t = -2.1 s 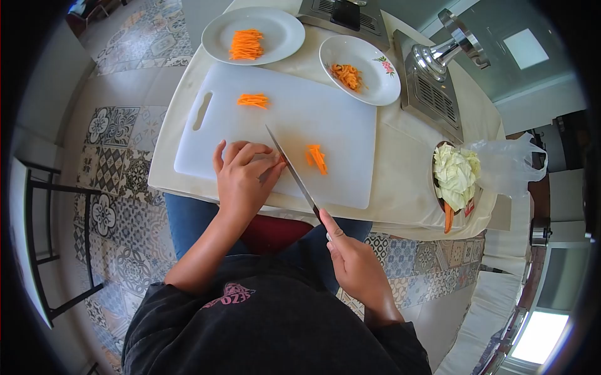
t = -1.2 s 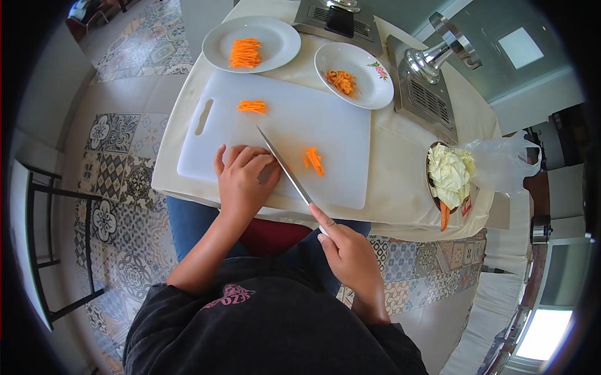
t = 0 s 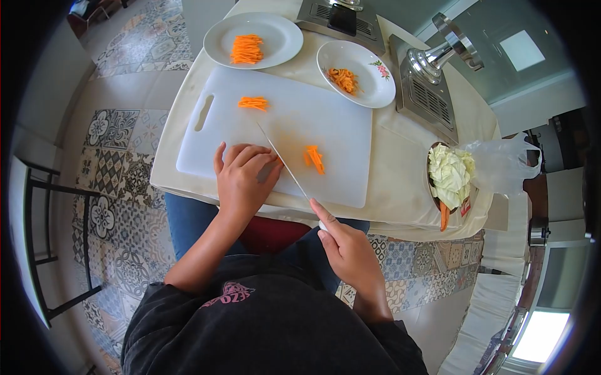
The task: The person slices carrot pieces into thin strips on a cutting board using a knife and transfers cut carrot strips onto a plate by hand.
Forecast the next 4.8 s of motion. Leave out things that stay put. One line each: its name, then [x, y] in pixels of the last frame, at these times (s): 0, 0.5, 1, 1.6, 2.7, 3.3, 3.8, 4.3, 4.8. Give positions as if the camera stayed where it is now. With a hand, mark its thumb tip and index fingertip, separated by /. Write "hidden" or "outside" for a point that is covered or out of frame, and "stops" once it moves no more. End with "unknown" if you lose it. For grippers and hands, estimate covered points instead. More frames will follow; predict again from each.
kitchen knife with white handle: [300, 188] [299, 185] [293, 184] [309, 196] [346, 223] [336, 219] [316, 178] [313, 175] [317, 191]
thin carrot slice: [278, 160] [278, 160] [280, 164] [283, 163] [275, 171] [273, 169] [260, 117] [253, 98] hidden
left hand: [274, 166]/[271, 159] [275, 166]/[272, 159] [271, 168]/[269, 163] [275, 157]/[274, 148] [269, 171]/[271, 167] [269, 175]/[267, 170] [253, 119]/[253, 115] [245, 100]/[249, 94] [264, 183]/[270, 165]
right hand: [321, 233]/[315, 200] [319, 233]/[314, 197] [313, 227]/[305, 193] [326, 229]/[328, 195] [371, 269]/[379, 233] [363, 262]/[368, 226] [334, 227]/[344, 187] [341, 220]/[347, 183] [366, 214]/[350, 200]

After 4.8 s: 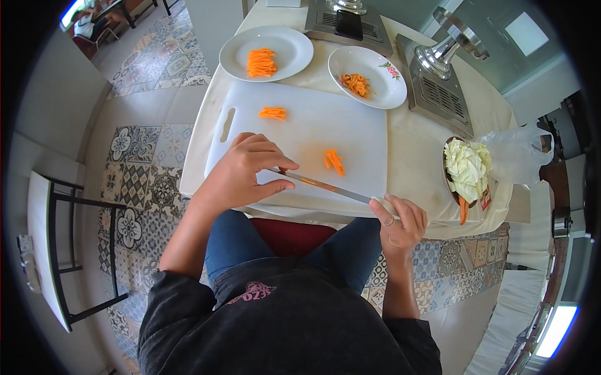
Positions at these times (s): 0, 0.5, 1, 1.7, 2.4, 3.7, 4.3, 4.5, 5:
kitchen knife with white handle: [338, 191] [343, 187] [364, 184] [373, 184] [368, 190] [321, 195] [318, 192] [315, 187] [324, 189]
thin carrot slice: [327, 161] [327, 161] [327, 161] [327, 162] [307, 167] [299, 170] stops
left hand: [287, 186]/[292, 168] [268, 130]/[266, 127] [268, 113]/[268, 111] [318, 167]/[325, 160] [302, 166]/[301, 163] [299, 177]/[294, 170] stops
right hand: [385, 211]/[369, 197] [386, 219]/[387, 193] [378, 232]/[400, 199] [374, 233]/[396, 203] [374, 237]/[396, 204] [345, 246]/[342, 212] [344, 248]/[337, 208] [338, 242]/[332, 202] [347, 238]/[341, 204]

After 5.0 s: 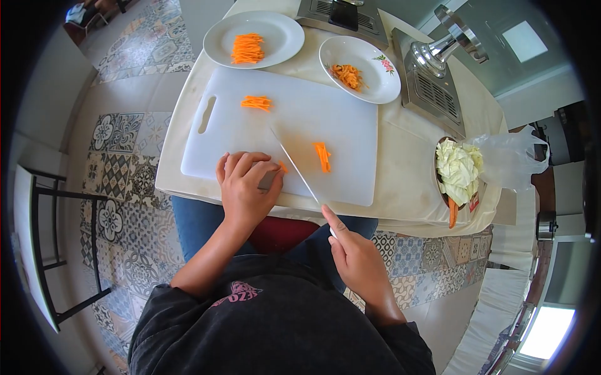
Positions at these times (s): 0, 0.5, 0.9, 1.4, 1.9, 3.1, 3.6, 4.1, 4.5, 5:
kitchen knife with white handle: [309, 187] [303, 193] [302, 192] [300, 190] [303, 191] [309, 204] [318, 199] [317, 207] [351, 206] [352, 214]
left hand: [277, 173]/[274, 170] [278, 171]/[275, 166] [278, 171]/[275, 167] [277, 173]/[270, 172] [276, 175]/[277, 164] [256, 157]/[266, 142] [281, 172]/[284, 161] [280, 156]/[283, 154] [265, 157]/[271, 147] [277, 163]/[285, 155]
right hand: [332, 241]/[327, 205] [327, 245]/[322, 208] [327, 245]/[321, 208] [322, 238]/[316, 200] [325, 238]/[323, 203] [337, 250]/[330, 223] [342, 240]/[341, 214] [343, 246]/[340, 221] [377, 253]/[379, 226] [382, 260]/[382, 233]

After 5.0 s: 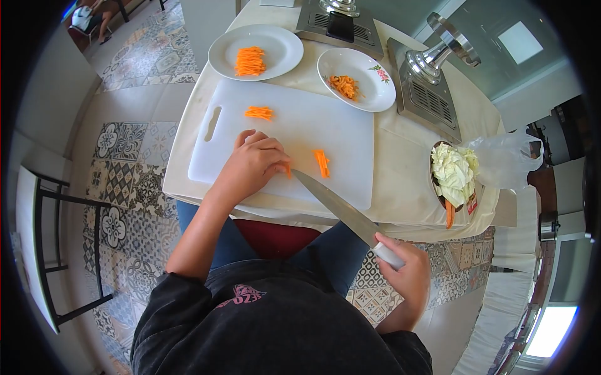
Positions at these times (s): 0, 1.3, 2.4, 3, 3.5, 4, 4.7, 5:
kitchen knife with white handle: [350, 217] [317, 168] [313, 172] [321, 180] [321, 169] [329, 172] [368, 193] [371, 196]
thin carrot slice: [286, 168] [264, 113] [257, 111] hidden hidden hidden hidden hidden
left hand: [279, 169]/[286, 161] [258, 118]/[255, 115] [250, 118]/[256, 106] [251, 121]/[257, 109] [252, 121]/[259, 108] [259, 121]/[261, 105] [308, 163]/[318, 151] [319, 163]/[326, 159]
right hand: [380, 260]/[379, 233] [345, 214]/[344, 187] [342, 218]/[339, 190] [350, 225]/[347, 196] [348, 215]/[346, 187] [354, 218]/[355, 189] [382, 241]/[389, 215] [383, 243]/[390, 217]

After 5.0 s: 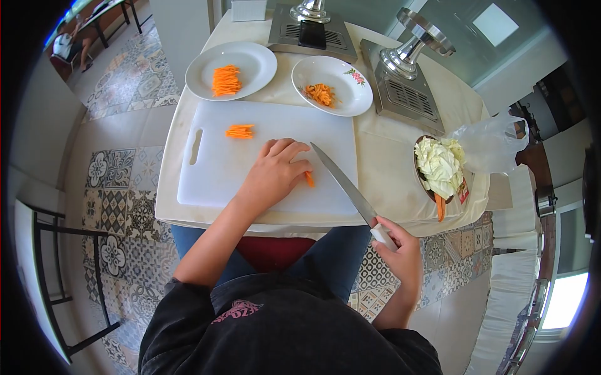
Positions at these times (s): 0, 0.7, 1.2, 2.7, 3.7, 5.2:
kitchen knife with white handle: [358, 200] [337, 207] [307, 208] [278, 194] [286, 201] [342, 197]
thin carrot slice: [306, 173] [283, 179] [265, 184] [266, 186] [269, 182] hidden
thin carrot slice: hidden [298, 173] [298, 173] [298, 173] [298, 173] [280, 171]
left hand: [301, 175]/[308, 169] [268, 182]/[272, 176] [258, 195]/[258, 185] [261, 196]/[262, 189] [256, 195]/[264, 177] [272, 171]/[276, 168]
right hand: [375, 244]/[379, 218] [365, 254]/[365, 225] [341, 251]/[332, 223] [311, 240]/[297, 205] [315, 240]/[301, 216] [360, 238]/[353, 213]

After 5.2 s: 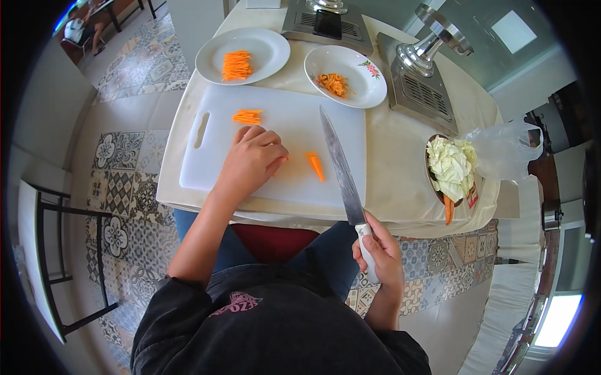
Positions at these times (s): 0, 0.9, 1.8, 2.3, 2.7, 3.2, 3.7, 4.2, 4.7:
kitchen knife with white handle: [348, 190] [332, 197] [307, 200] [303, 193] [300, 191] [300, 192] [289, 186] [299, 189] [300, 192]
thin carrot slice: [285, 159] hidden [277, 172] stops
left hand: [278, 159]/[282, 156] [279, 168]/[282, 166] [268, 175]/[268, 169] [270, 176]/[271, 172] stops
right hand: [364, 235]/[359, 208] [347, 239]/[345, 208] [334, 246]/[327, 215] [335, 238]/[325, 208] [337, 237]/[325, 208] [336, 237]/[323, 207] [320, 230]/[310, 197] [328, 232]/[319, 202] [334, 235]/[322, 206]

